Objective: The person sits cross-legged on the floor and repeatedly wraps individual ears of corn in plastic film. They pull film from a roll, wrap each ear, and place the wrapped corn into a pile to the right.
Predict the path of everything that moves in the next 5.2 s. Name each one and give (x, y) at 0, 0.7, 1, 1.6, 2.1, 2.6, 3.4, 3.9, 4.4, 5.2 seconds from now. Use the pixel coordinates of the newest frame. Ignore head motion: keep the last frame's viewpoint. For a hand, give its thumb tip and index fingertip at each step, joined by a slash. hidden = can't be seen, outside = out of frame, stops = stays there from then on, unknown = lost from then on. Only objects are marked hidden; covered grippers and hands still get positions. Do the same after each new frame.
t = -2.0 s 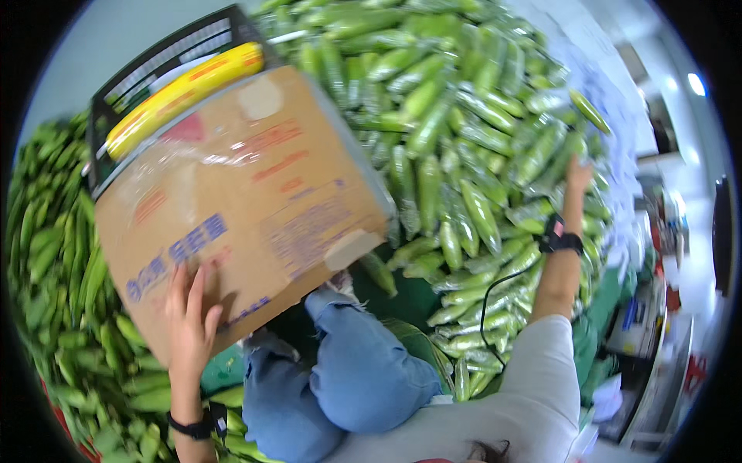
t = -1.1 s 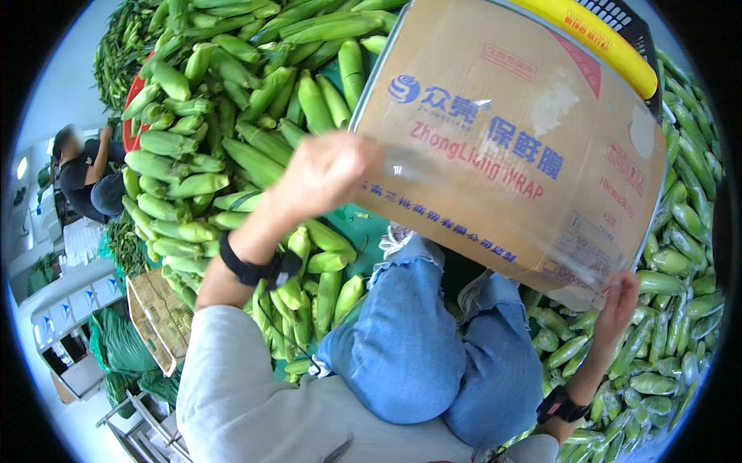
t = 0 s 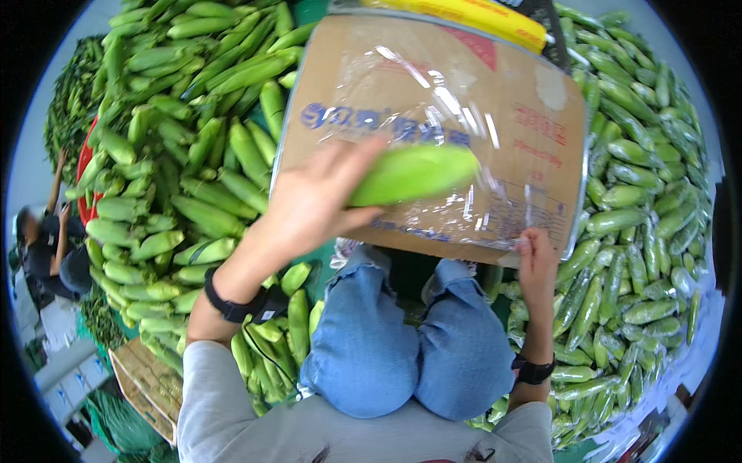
ear of corn in green husk: (406, 176) (430, 158) (458, 167) (436, 99) (426, 258) (469, 184) (535, 204) (636, 285) hidden hidden
left hand: (366, 210)/(378, 141) (347, 147)/(347, 133) (447, 143)/(438, 139) (428, 72)/(432, 54) (462, 45)/(458, 21) (440, 85)/(446, 52) (456, 208)/(459, 147) (421, 213)/(459, 164) (358, 120)/(360, 84) (293, 264)/(282, 260)
right hand: (523, 243)/(521, 241) (482, 158)/(493, 151) (484, 149)/(497, 157) (456, 120)/(467, 81) (454, 293)/(470, 254) (509, 167)/(411, 200) (615, 184)/(613, 144) (640, 279)/(636, 271) (528, 207)/(542, 174) (531, 241)/(528, 241)

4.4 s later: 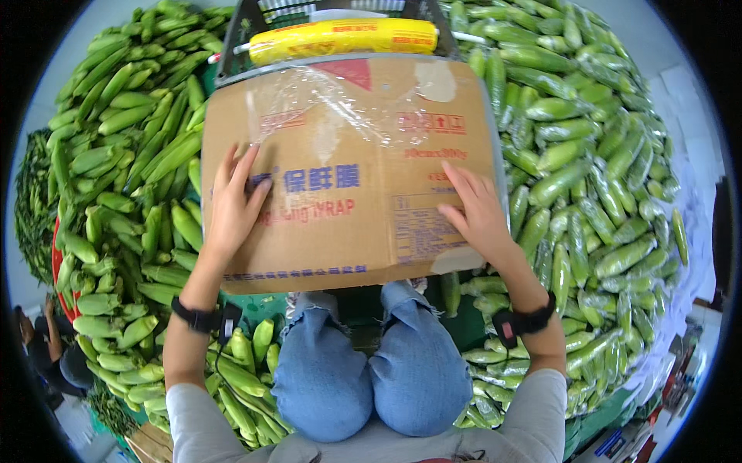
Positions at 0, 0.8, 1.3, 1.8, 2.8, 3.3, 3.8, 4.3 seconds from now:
ear of corn in green husk: hidden hidden (178, 290) (362, 216) (352, 230) (327, 193) (394, 258) (346, 219)
left hand: (262, 183)/(253, 149) (257, 323)/(247, 321) (192, 301)/(175, 294) (357, 233)/(368, 192) (344, 241)/(320, 182) (312, 128)/(321, 89) (362, 210)/(387, 182) (271, 159)/(282, 156)
right hand: (451, 207)/(455, 170) (467, 238)/(465, 239) (455, 242)/(452, 242) (466, 250)/(463, 242) (375, 220)/(387, 182) (346, 212)/(356, 176) (405, 223)/(362, 250) (376, 260)/(372, 207)

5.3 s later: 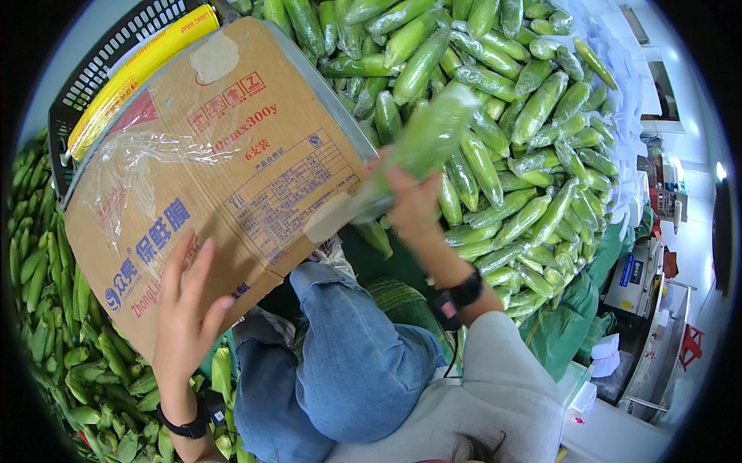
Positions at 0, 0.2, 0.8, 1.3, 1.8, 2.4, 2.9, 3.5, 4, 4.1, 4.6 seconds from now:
ear of corn in green husk: (417, 148) (485, 150) (414, 177) (433, 182) hidden hidden hidden hidden hidden hidden hidden
ear of corn in green husk: (191, 391) (191, 391) (191, 391) (191, 391) (191, 391) (191, 391) (228, 367) (141, 335) (209, 234) (206, 235) (187, 230)
yellow roll of plastic film: (139, 74) (139, 74) (139, 74) (139, 74) (139, 74) (134, 77) (111, 107) stops
left hand: (216, 300)/(205, 246) (190, 322)/(171, 284) (190, 294)/(179, 268) (194, 296)/(182, 270) (191, 288)/(178, 268) (96, 331)/(98, 328) (241, 374)/(219, 369) (174, 369)/(128, 338) (229, 242)/(218, 187) (225, 240)/(212, 191) (134, 241)/(132, 235)
right hand: (386, 167)/(388, 151) (478, 166)/(499, 152) (415, 204)/(429, 181) (434, 207)/(450, 189) (332, 164)/(316, 142) (342, 108)/(338, 104) (345, 167)/(342, 166) (333, 179)/(330, 178) (270, 199)/(261, 173) (232, 204)/(223, 178) (205, 179)/(216, 172)

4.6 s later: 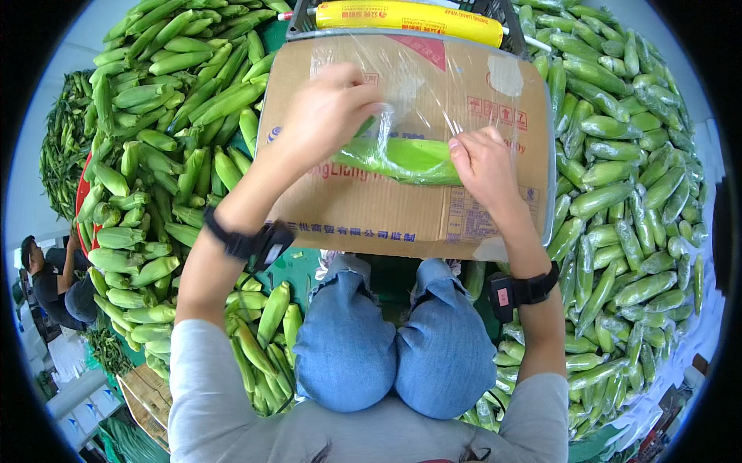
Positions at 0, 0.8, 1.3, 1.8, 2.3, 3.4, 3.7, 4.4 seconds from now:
ear of corn in green husk: (406, 160) (409, 178) (399, 177) (407, 215) (389, 113) (403, 178) (455, 183) (555, 286)
left hand: (356, 123)/(359, 117) (410, 151)/(404, 124) (310, 160)/(312, 154) (404, 243)/(388, 178) (385, 92)/(388, 65) (357, 100)/(354, 83) (341, 167)/(348, 161) (392, 235)/(413, 182)
right hand: (450, 145)/(455, 147) (427, 208)/(438, 161) (429, 204)/(438, 161) (426, 236)/(437, 195) (412, 137)/(417, 94) (438, 186)/(401, 191) (510, 155)/(516, 130) (581, 289)/(572, 278)

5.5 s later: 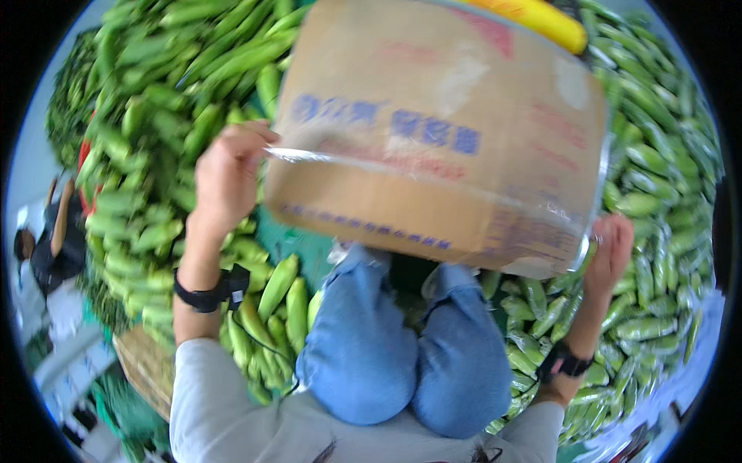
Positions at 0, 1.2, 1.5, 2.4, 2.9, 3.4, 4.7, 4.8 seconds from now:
ear of corn in green husk: (277, 286) (461, 195) (459, 180) (459, 181) (431, 151) (487, 254) (592, 315) (597, 343)
yellow roll of plastic film: (527, 16) outside stops
left hand: (263, 140)/(260, 139) (448, 222)/(491, 177) (470, 197)/(496, 158) (459, 177)/(453, 103) (429, 77)/(439, 44) (490, 212)/(523, 166) (432, 218)/(470, 175) (402, 201)/(432, 159)
right hand: (598, 223)/(598, 217) (542, 258)/(541, 253) (498, 210)/(520, 183) (472, 194)/(488, 158) (458, 184)/(474, 146) (513, 244)/(458, 235) (600, 315)/(608, 314) (602, 340)/(613, 359)

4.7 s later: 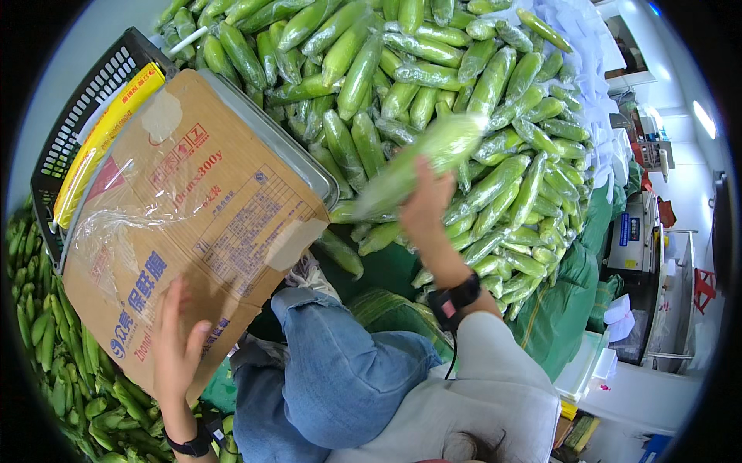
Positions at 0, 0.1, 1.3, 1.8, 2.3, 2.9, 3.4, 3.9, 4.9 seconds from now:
ear of corn in green husk: (420, 166) (475, 158) hidden hidden hidden hidden hidden hidden hidden
ear of corn with loose dark leaf: hidden hidden outside (215, 443) (183, 445) (153, 308) (141, 308) (174, 334) (140, 322)
left hand: (203, 323)/(181, 278) (189, 332)/(168, 294) (179, 396)/(171, 399) (205, 435)/(216, 434) (216, 452)/(192, 458) (182, 319)/(159, 277) (167, 356)/(147, 348) (203, 317)/(175, 297) (138, 251)/(114, 227)
right hand: (412, 164)/(425, 147) (467, 156)/(502, 146) (301, 198)/(301, 197) (302, 193)/(300, 193) (298, 201)/(294, 199) (273, 234)/(266, 222) (183, 252)/(178, 226) (195, 271)/(202, 250) (206, 275)/(167, 258)

